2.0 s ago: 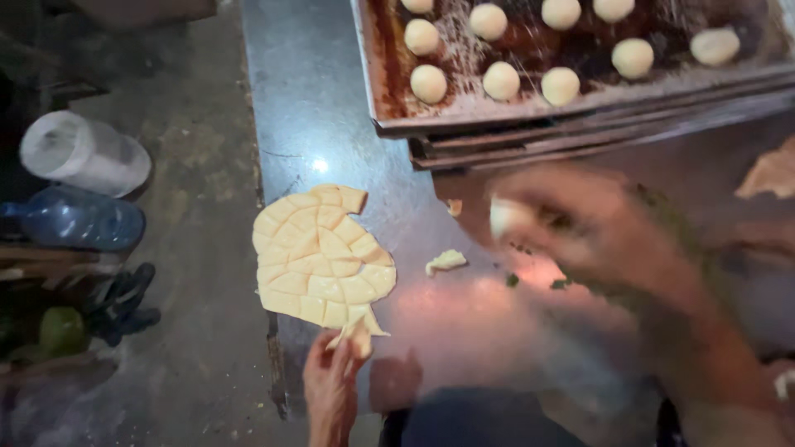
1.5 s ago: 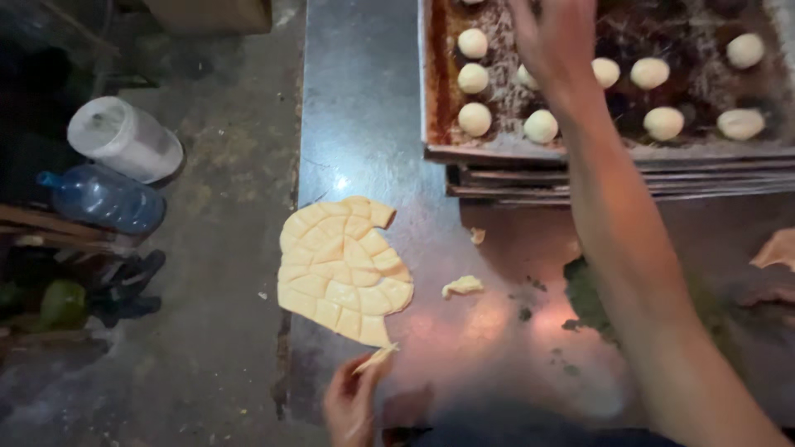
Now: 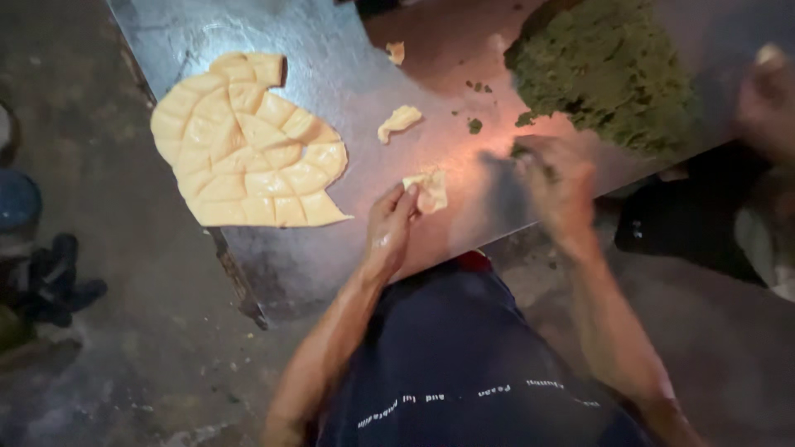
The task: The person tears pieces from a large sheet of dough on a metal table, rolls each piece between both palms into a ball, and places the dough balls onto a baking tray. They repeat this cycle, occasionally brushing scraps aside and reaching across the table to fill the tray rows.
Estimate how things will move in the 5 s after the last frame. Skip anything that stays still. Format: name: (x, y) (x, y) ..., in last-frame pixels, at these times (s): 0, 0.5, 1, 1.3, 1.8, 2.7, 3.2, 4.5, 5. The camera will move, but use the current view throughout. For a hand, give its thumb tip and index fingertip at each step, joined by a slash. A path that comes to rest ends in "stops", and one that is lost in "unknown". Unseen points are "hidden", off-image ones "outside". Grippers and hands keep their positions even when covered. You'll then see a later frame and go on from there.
small piece of dough: (429, 190) (419, 180) (430, 209) (446, 194) (468, 126) outside hidden hidden hidden
small piece of dough: (327, 159) (327, 159) (327, 159) (327, 159) (327, 159) (418, 215) (420, 178) (438, 202) (444, 167)
pinch of green filling: (519, 150) (443, 185) hidden hidden hidden hidden hidden hidden hidden
left hand: (418, 186)/(429, 188) (420, 188)/(419, 164) (420, 212)/(415, 171) (385, 235)/(377, 200) (340, 205)/(333, 185) (387, 193)/(396, 191) (433, 216)/(443, 195) (432, 203)/(430, 193) (434, 176)/(442, 156)
right hand: (524, 166)/(521, 146) (438, 197)/(429, 162) (436, 234)/(431, 214) (422, 201)/(425, 189) (411, 191)/(416, 181) outside unknown

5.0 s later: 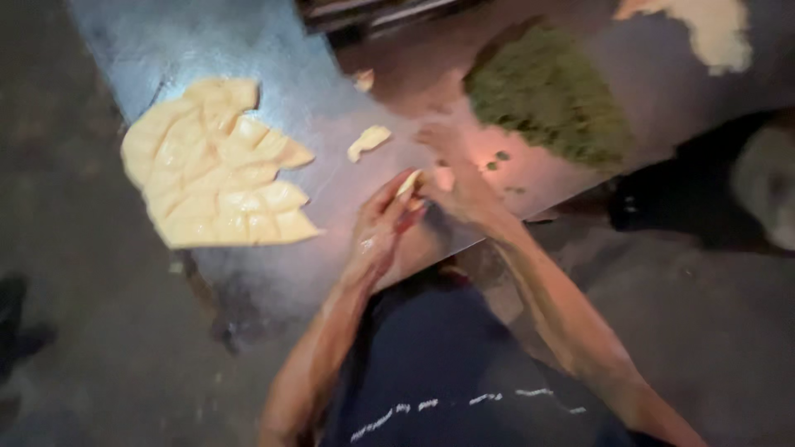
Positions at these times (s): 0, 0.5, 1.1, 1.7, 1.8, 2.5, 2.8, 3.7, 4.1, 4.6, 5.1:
small piece of dough: (409, 184) (402, 201) (410, 192) (416, 183) hidden hidden hidden hidden hidden hidden hidden
small piece of dough: (296, 226) (296, 226) (308, 224) (298, 219) (305, 216) (394, 181) (389, 193) (397, 216) (412, 191) (389, 180) (397, 213)
pinch of green filling: hidden hidden hidden hidden hidden hidden hidden hidden (461, 179) (408, 187) hidden
left hand: (400, 193)/(407, 175) (397, 204)/(395, 176) (326, 233)/(308, 207) (306, 232)/(303, 223) (308, 231)/(306, 224) (398, 221)/(402, 194) (388, 238)/(397, 214) (385, 217)/(385, 201) (392, 200)/(405, 198) (400, 189)/(394, 168) (410, 215)/(403, 180)
right hand: (422, 190)/(416, 167) (422, 217)/(415, 197) (408, 210)/(407, 200) (402, 197)/(404, 185) (393, 204)/(391, 194) unknown

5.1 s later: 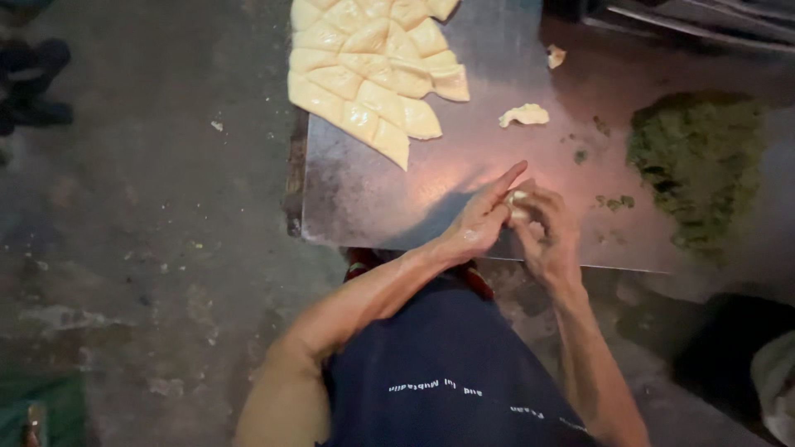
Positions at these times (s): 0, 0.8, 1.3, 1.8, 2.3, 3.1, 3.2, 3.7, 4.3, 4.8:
small piece of dough: (515, 197) hidden hidden outside hidden hidden hidden hidden hidden hidden
small piece of dough: (391, 144) (379, 132) (392, 150) (388, 205) (492, 192) (483, 206) (481, 212) (506, 182) (522, 168) (509, 204)
pinch of green filling: hidden hidden hidden hidden hidden hidden hidden (580, 203) (526, 181) hidden
left hand: (509, 206)/(521, 171) (390, 161)/(388, 150) (365, 161)/(385, 150) (375, 198)/(383, 213) (476, 225)/(481, 212) (464, 211)/(476, 176) (461, 210)/(468, 195) (484, 185)/(492, 186) (511, 177)/(513, 154) (500, 211)/(518, 177)
right hand: (518, 227)/(527, 208) (483, 205)/(488, 198) (479, 216)/(480, 204) outside outside (656, 256)/(680, 239) (652, 249)/(668, 234) (586, 225)/(587, 203) (535, 190)/(541, 161) (514, 232)/(518, 215)

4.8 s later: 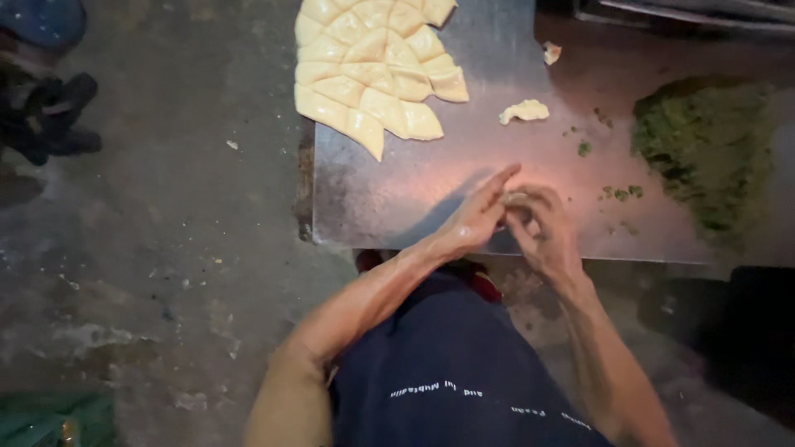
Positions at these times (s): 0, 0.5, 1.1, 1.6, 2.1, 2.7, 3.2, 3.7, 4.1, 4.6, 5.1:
small piece of dough: (512, 199) hidden hidden outside hidden hidden hidden hidden hidden hidden hidden
small piece of dough: (422, 122) (425, 118) (403, 96) (510, 164) (485, 183) (484, 183) (482, 189) (556, 167) (526, 150) (491, 190) (494, 202)
pinch of green filling: hidden hidden hidden hidden hidden hidden (683, 252) (558, 177) (534, 165) hidden hidden
left hand: (505, 207)/(520, 173) (421, 129)/(424, 115) (404, 123)/(400, 109) (481, 201)/(492, 183) (454, 217)/(470, 198) (458, 212)/(473, 185) (468, 188)/(472, 175) (518, 170)/(534, 175) (516, 163)/(519, 143) (481, 198)/(483, 162) (378, 185)/(377, 150)
right hand: (519, 228)/(522, 210) (500, 207)/(504, 197) (493, 200)/(496, 191) outside unknown

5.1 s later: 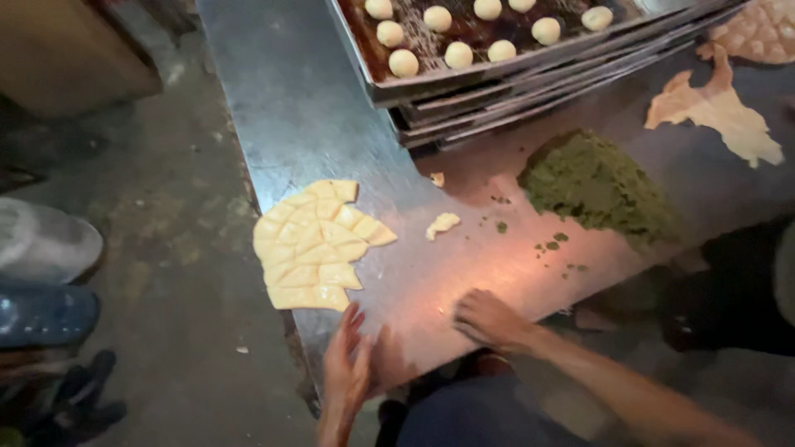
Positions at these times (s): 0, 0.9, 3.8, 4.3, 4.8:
small piece of dough: (464, 304) (478, 321) hidden hidden hidden
left hand: (367, 336)/(353, 307) (386, 303)/(381, 290) (378, 309)/(376, 299) (396, 303)/(391, 289) (399, 300)/(395, 289)
right hand: (451, 311)/(455, 304) (477, 339)/(470, 329) (568, 24)/outside (596, 58)/outside (485, 245)/(487, 212)

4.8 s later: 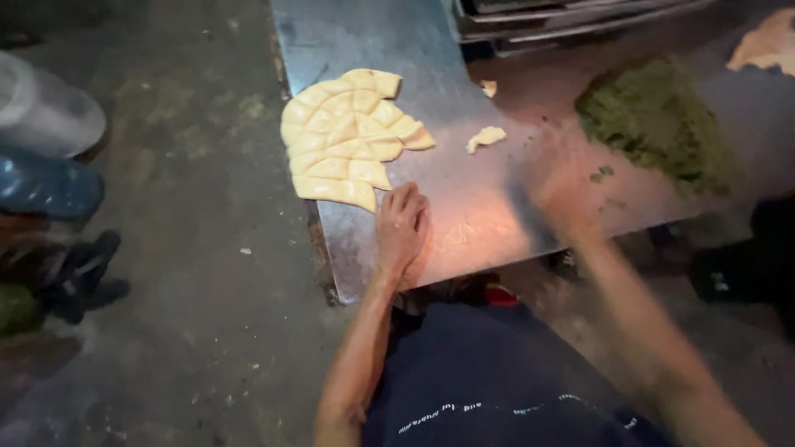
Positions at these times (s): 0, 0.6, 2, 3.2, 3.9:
metal baking tray: outside outside (406, 88) outside outside
left hand: (423, 212)/(421, 200) (392, 55)/(376, 34) (262, 256)/(248, 219) (647, 426)/(690, 416) outside
right hand: (526, 167)/(537, 131) (481, 213)/(486, 184) (488, 212)/(484, 203) outside outside

